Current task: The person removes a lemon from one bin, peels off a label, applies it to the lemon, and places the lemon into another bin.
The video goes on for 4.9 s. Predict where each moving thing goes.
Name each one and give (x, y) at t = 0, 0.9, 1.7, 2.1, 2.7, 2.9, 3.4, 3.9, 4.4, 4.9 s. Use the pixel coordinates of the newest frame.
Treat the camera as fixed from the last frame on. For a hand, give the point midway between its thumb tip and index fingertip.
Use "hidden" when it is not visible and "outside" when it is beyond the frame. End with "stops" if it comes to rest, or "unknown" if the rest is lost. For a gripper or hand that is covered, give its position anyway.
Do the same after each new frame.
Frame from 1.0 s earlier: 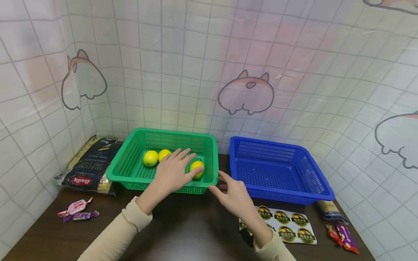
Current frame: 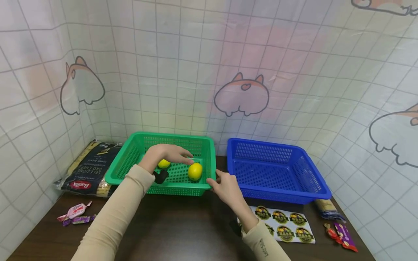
yellow lemon: (195, 172) (195, 172) (197, 172) (197, 173) (196, 168) (199, 162) (205, 160) (212, 185) (214, 221) (213, 231)
left hand: (194, 160) (196, 151) (201, 164) (200, 172) (202, 165) (205, 159) (210, 156) (217, 180) (218, 214) (219, 224)
right hand: (209, 173) (211, 173) (211, 172) (210, 172) (211, 172) (211, 172) (214, 174) (222, 186) (233, 203) (241, 217)

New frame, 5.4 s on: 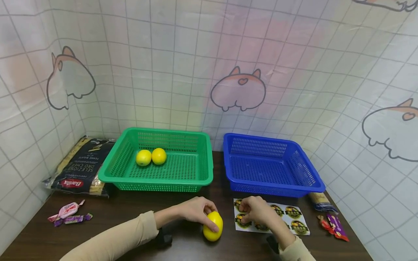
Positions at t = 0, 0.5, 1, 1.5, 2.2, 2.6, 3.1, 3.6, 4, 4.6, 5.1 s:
round black and gold sticker: (244, 220) (243, 221) (243, 220) (240, 209) (220, 221) (217, 223) (215, 223) (214, 225) (213, 226) (212, 226) (212, 221)
right hand: (239, 214) (240, 215) (238, 211) (236, 204) (220, 212) (216, 213) (214, 213) (212, 213) (211, 214) (209, 213) (212, 211)

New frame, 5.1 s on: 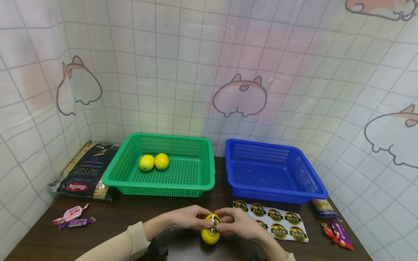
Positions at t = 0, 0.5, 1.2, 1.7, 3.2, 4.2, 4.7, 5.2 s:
yellow lemon: (210, 229) (210, 226) (209, 230) (210, 230) (216, 226) (243, 184) (251, 161) (255, 146)
round black and gold sticker: (214, 225) (213, 222) (212, 226) (213, 225) (217, 221) (245, 180) (252, 157) (256, 141)
left hand: (215, 219) (214, 216) (212, 221) (212, 220) (215, 215) (220, 197) (224, 189) (230, 184)
right hand: (214, 216) (213, 214) (213, 217) (214, 217) (213, 215) (240, 176) (246, 155) (251, 141)

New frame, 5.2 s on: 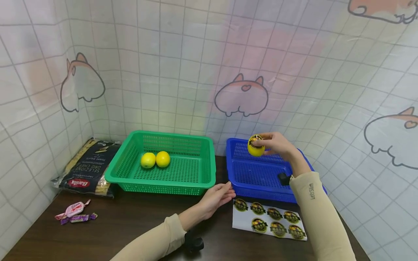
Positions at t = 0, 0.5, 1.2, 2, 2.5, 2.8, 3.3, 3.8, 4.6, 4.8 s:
yellow lemon: (256, 146) (255, 148) (255, 153) (252, 167) stops
round black and gold sticker: (257, 141) (255, 144) (255, 150) (251, 162) stops
right hand: (252, 140) (251, 142) (251, 149) (248, 163) (251, 162) (251, 161) (246, 148) (239, 146) (229, 167) (229, 171)

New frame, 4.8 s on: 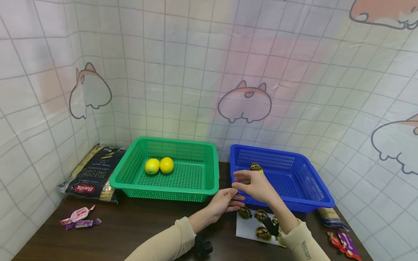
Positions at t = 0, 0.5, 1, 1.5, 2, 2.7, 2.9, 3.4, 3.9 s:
left hand: (239, 188) (236, 190) (228, 206) (223, 212) (214, 219) (207, 220) (208, 218) (207, 208) (199, 185)
right hand: (232, 177) (231, 190) (224, 204) (221, 208) (220, 213) (218, 211) (217, 207) (213, 197) (215, 187)

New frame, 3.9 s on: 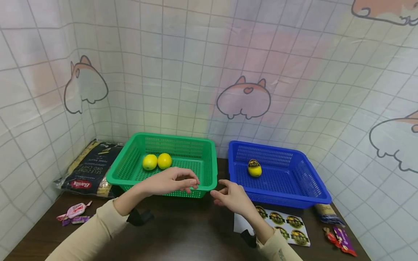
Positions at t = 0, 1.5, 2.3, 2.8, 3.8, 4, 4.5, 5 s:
left hand: (197, 182) (176, 141) (175, 130) (174, 134) (173, 150) (172, 151) (173, 154) (172, 160)
right hand: (213, 184) (213, 175) stops

